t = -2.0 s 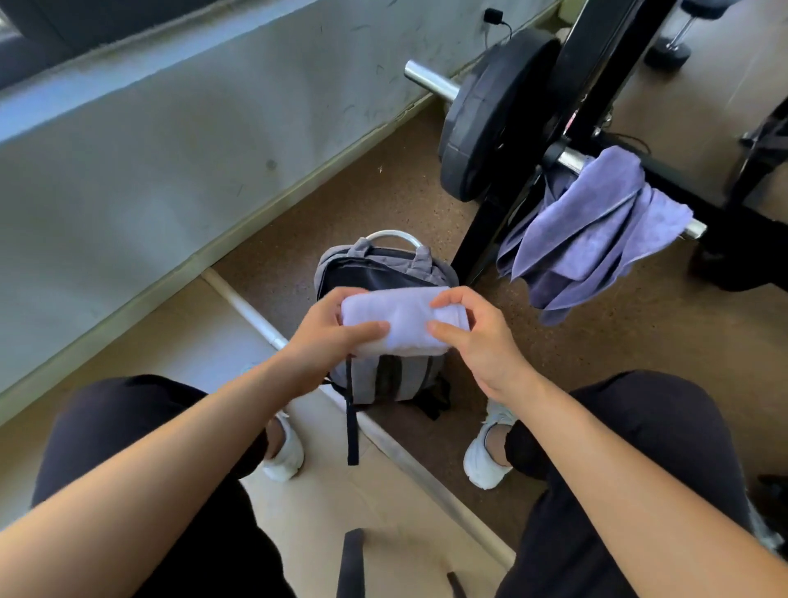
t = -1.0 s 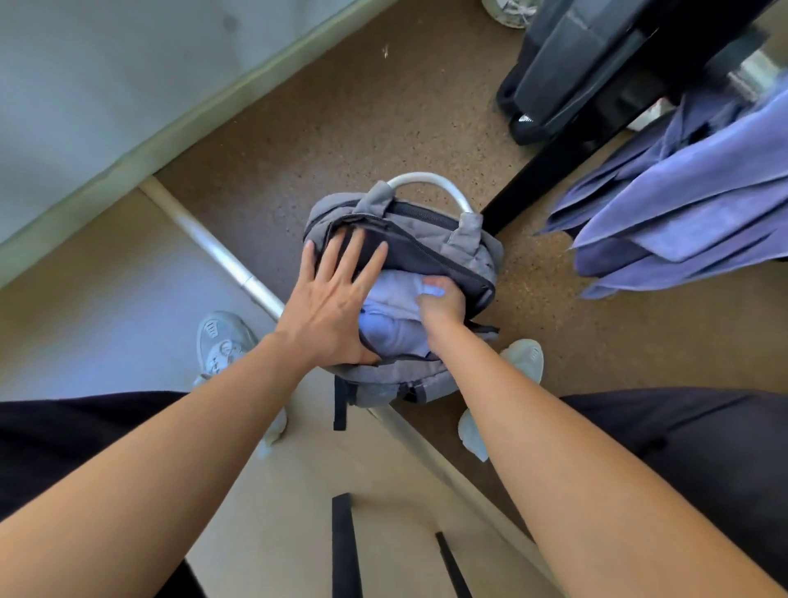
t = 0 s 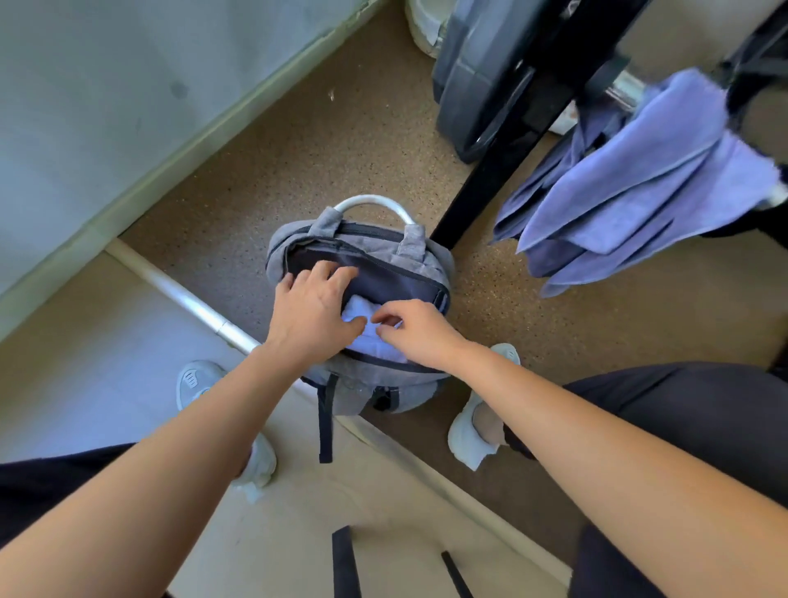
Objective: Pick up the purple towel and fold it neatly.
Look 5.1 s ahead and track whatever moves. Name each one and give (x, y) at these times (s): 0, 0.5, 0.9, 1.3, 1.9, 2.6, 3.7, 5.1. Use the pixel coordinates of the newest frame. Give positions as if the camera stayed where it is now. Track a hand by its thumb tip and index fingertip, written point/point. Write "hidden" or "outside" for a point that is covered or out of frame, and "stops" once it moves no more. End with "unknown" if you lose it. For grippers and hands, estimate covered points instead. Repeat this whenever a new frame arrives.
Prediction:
purple towel: (622, 179) (622, 179) (622, 179) (608, 169) (590, 72) (564, 309) (416, 453) (373, 432)
purple towel: (733, 185) (733, 185) (733, 185) (733, 185) (666, 187) (638, 174) (633, 197) (633, 197)
left hand: (361, 323)/(350, 274) (461, 324)/(466, 307) (633, 195)/(610, 132) (691, 113)/(687, 129) (668, 48)/(649, 60) (664, 340)/(685, 327) (468, 480)/(450, 457) (168, 438)/(211, 400)
right hand: (382, 328)/(373, 319) (652, 207)/(647, 190) (731, 203)/(754, 207) (675, 194)/(674, 169) (710, 170)/(720, 157) (640, 185)/(703, 130) (503, 432)/(485, 429) (484, 418)/(502, 436)

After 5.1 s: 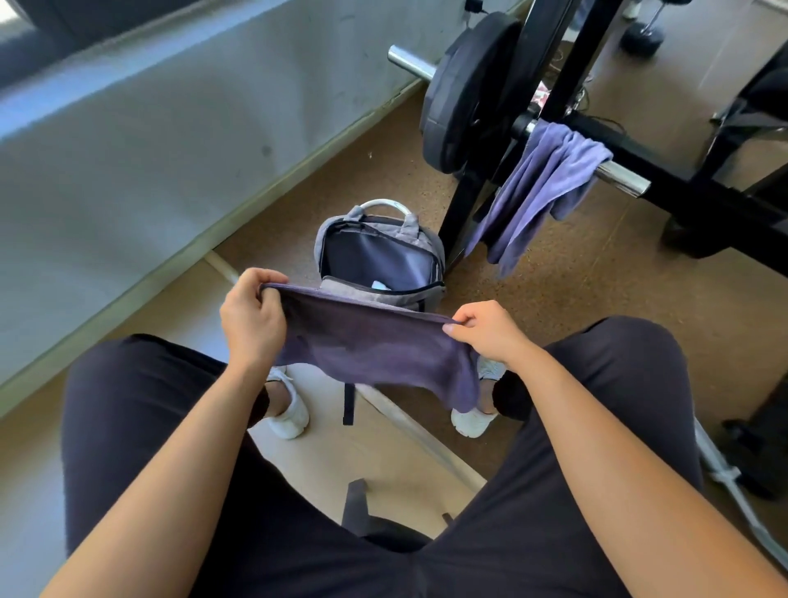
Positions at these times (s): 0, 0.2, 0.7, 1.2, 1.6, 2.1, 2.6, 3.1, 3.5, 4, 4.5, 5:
purple towel: (376, 342) (359, 337) (360, 361) (389, 332) (408, 339) (408, 342) (421, 373) (417, 365) (389, 372) (405, 381) (429, 350) (445, 326)
left hand: (261, 295)/(284, 281) (238, 300)/(256, 282) (263, 297)/(268, 296) (296, 330)/(311, 321) (357, 330)/(348, 342) (366, 320)/(355, 339) (412, 342)/(418, 337) (411, 339)/(414, 333) (407, 343)/(404, 325) (396, 334)/(410, 330) (421, 378)/(428, 372) (444, 366)/(439, 355)
right hand: (448, 329)/(458, 339) (446, 331)/(457, 335) (445, 371)/(402, 378) (454, 335)/(478, 288) (479, 313)/(507, 297) (458, 329)/(464, 301) (443, 331)/(438, 318) (446, 324)/(442, 313) (424, 347)/(404, 309) (426, 347)/(423, 341) (456, 320)/(453, 307) (471, 294)/(474, 285)

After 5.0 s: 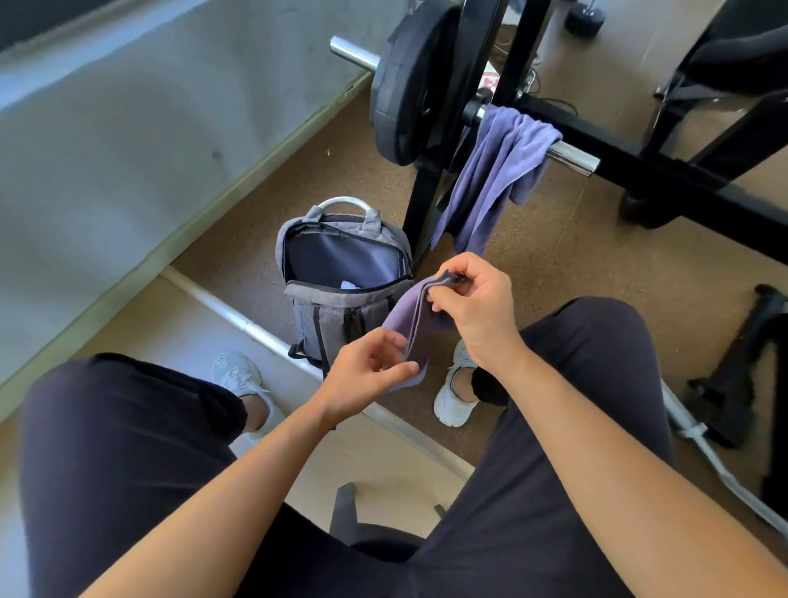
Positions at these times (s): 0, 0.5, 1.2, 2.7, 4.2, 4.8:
purple towel: (411, 323) (413, 318) (363, 348) (358, 352) (360, 378) (387, 357)
left hand: (414, 363)/(409, 353) (395, 375)/(369, 378) (280, 332)/(279, 346) (272, 304)/(273, 318) (369, 347)/(373, 336) (370, 365)/(379, 361)
right hand: (434, 289)/(435, 279) (454, 268)/(455, 254) (454, 319)/(455, 318) (436, 296)/(443, 311) (376, 354)/(358, 330) (405, 321)/(399, 310)

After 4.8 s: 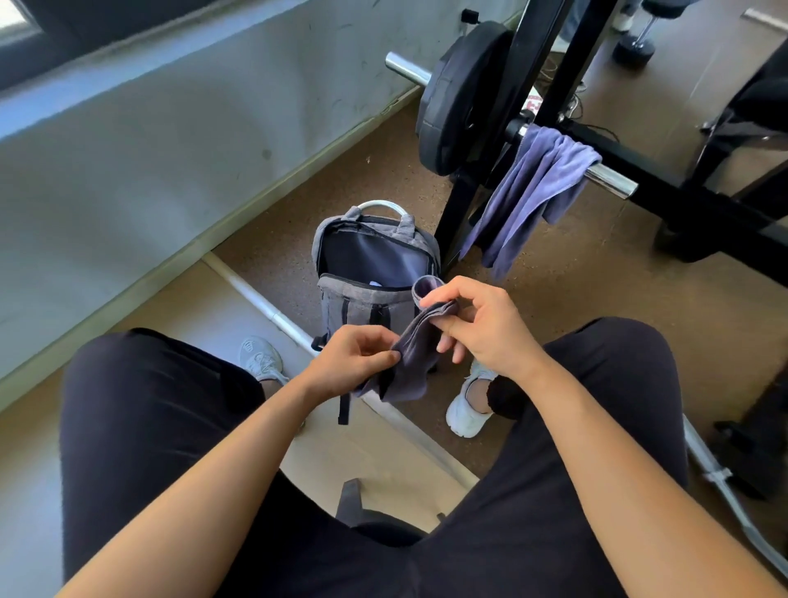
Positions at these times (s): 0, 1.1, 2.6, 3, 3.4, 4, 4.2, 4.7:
purple towel: (412, 349) (435, 318) (404, 324) (405, 337) (406, 331) (414, 310) (414, 310) (400, 306)
left hand: (394, 356)/(404, 353) (364, 368)/(377, 363) (316, 292)/(314, 314) (377, 307)/(373, 319) (407, 316)/(404, 315) (385, 303)/(392, 309) (408, 333)/(400, 314) (376, 309)/(386, 305)
right hand: (433, 315)/(429, 305) (507, 276)/(503, 276) (491, 285)/(492, 293) (440, 297)/(440, 297) (411, 295)/(407, 298) (441, 281)/(425, 271) (445, 280)/(434, 271) (423, 308)/(417, 293)

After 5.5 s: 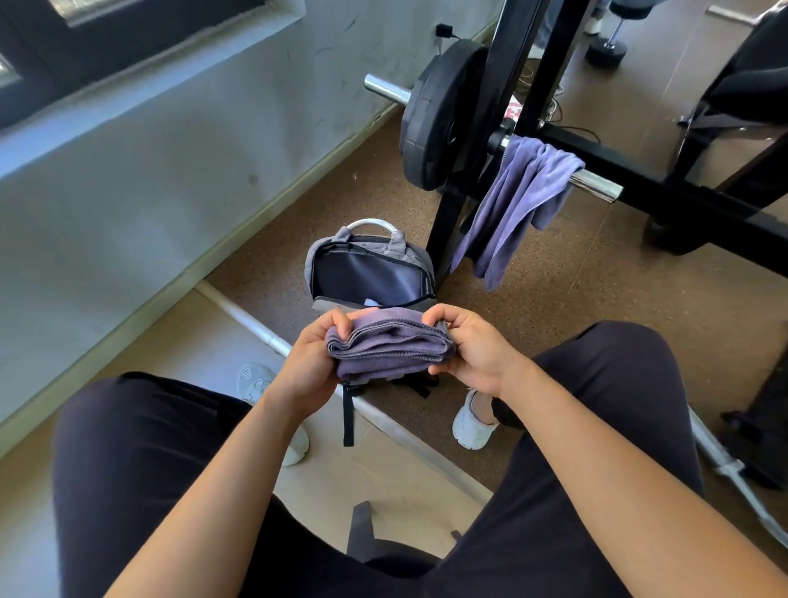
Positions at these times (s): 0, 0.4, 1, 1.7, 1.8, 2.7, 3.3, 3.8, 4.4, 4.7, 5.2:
purple towel: (389, 344) (395, 352) (401, 298) (365, 317) (375, 336) (381, 349) (379, 317) hidden hidden hidden hidden
purple towel: (517, 201) (517, 201) (517, 201) (517, 201) (517, 201) (517, 201) (517, 201) (522, 191) (515, 191) (452, 322) (366, 441)
left hand: (361, 346)/(349, 339) (385, 336)/(348, 360) (379, 288)/(372, 306) (349, 337)/(348, 262) (355, 333)/(350, 264) (359, 343)/(359, 268) (369, 310)/(359, 282) (427, 280)/(430, 276) (473, 279)/(460, 231) (442, 301)/(447, 302) (397, 353)/(401, 362)
right hand: (430, 337)/(423, 329) (404, 358)/(426, 350) (427, 308)/(428, 294) (387, 316)/(374, 311) (399, 330)/(392, 331) (374, 370)/(373, 372) (402, 290)/(391, 289) (535, 189)/(545, 199) (465, 226)/(460, 238) (470, 269)/(462, 265) (396, 372)/(410, 370)

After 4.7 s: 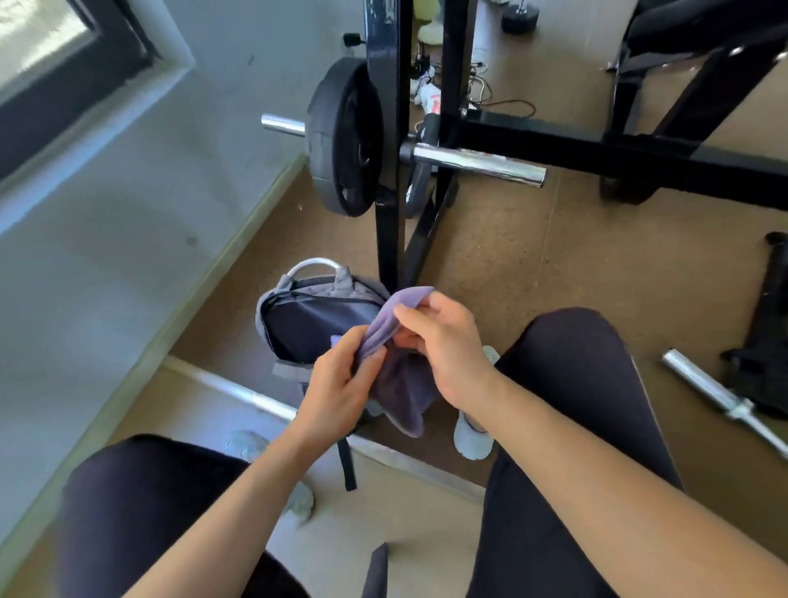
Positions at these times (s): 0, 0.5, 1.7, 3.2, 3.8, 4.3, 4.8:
purple towel: (401, 360) (337, 517) (377, 402) (357, 472) (336, 508) (342, 507) (354, 453)
left hand: (379, 346)/(385, 347) (336, 423)/(347, 429) (306, 455)/(269, 475) (317, 427)/(331, 425) (315, 473)/(316, 450) (314, 446)/(299, 427) (331, 429)/(325, 406)
right hand: (396, 309)/(388, 305) (350, 434)/(364, 429) (452, 314)/(453, 333) (331, 436)/(315, 419) (325, 446)/(317, 439) (335, 441)/(330, 438) (345, 421)/(340, 418)

